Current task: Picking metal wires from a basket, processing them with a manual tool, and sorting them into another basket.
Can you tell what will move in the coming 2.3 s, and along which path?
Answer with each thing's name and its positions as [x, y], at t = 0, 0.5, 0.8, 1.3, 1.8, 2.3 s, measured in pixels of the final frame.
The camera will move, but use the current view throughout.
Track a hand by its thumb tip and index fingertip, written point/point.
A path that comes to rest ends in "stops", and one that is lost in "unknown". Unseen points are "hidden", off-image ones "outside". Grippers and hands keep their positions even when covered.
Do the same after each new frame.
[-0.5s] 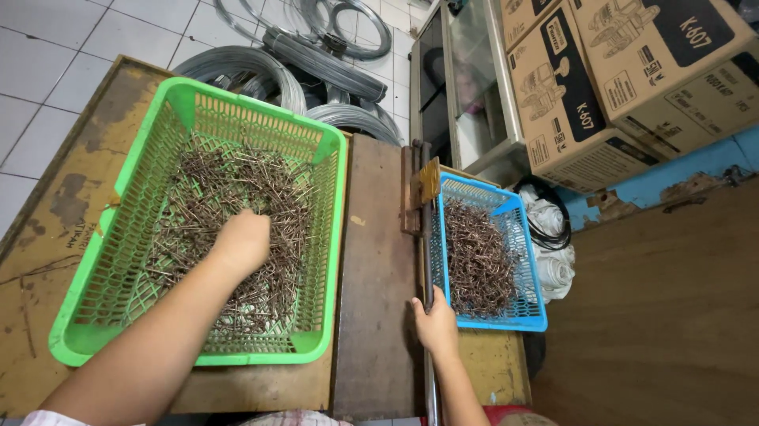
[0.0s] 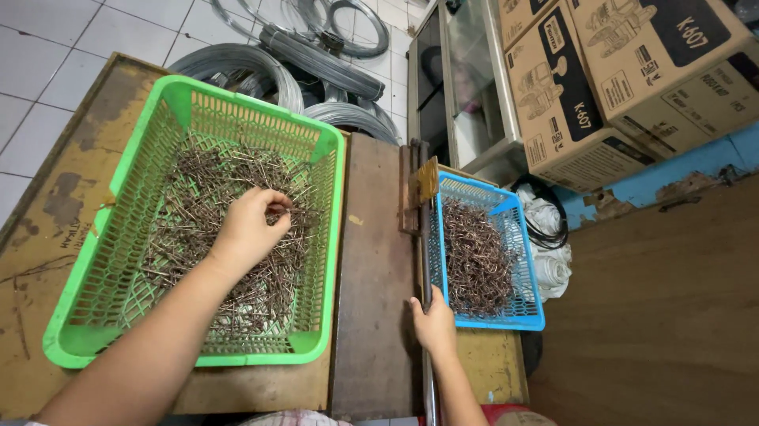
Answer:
bent copper-colored wire piece: [280, 209] [288, 209] [298, 216] [339, 208] [388, 200] [398, 199]
long metal tool lever: [427, 288] [426, 287] [426, 288] [429, 291] [442, 289] [470, 280]
left hand: [286, 218]/[291, 207] [276, 192]/[274, 197] [260, 176]/[296, 215] [329, 232]/[328, 215] [374, 204]/[372, 208] [380, 189]/[381, 196]
right hand: [415, 299]/[424, 286] [415, 302]/[424, 289] [414, 301]/[422, 290] [416, 308]/[434, 271] [434, 309]/[443, 266] [460, 298]/[466, 254]

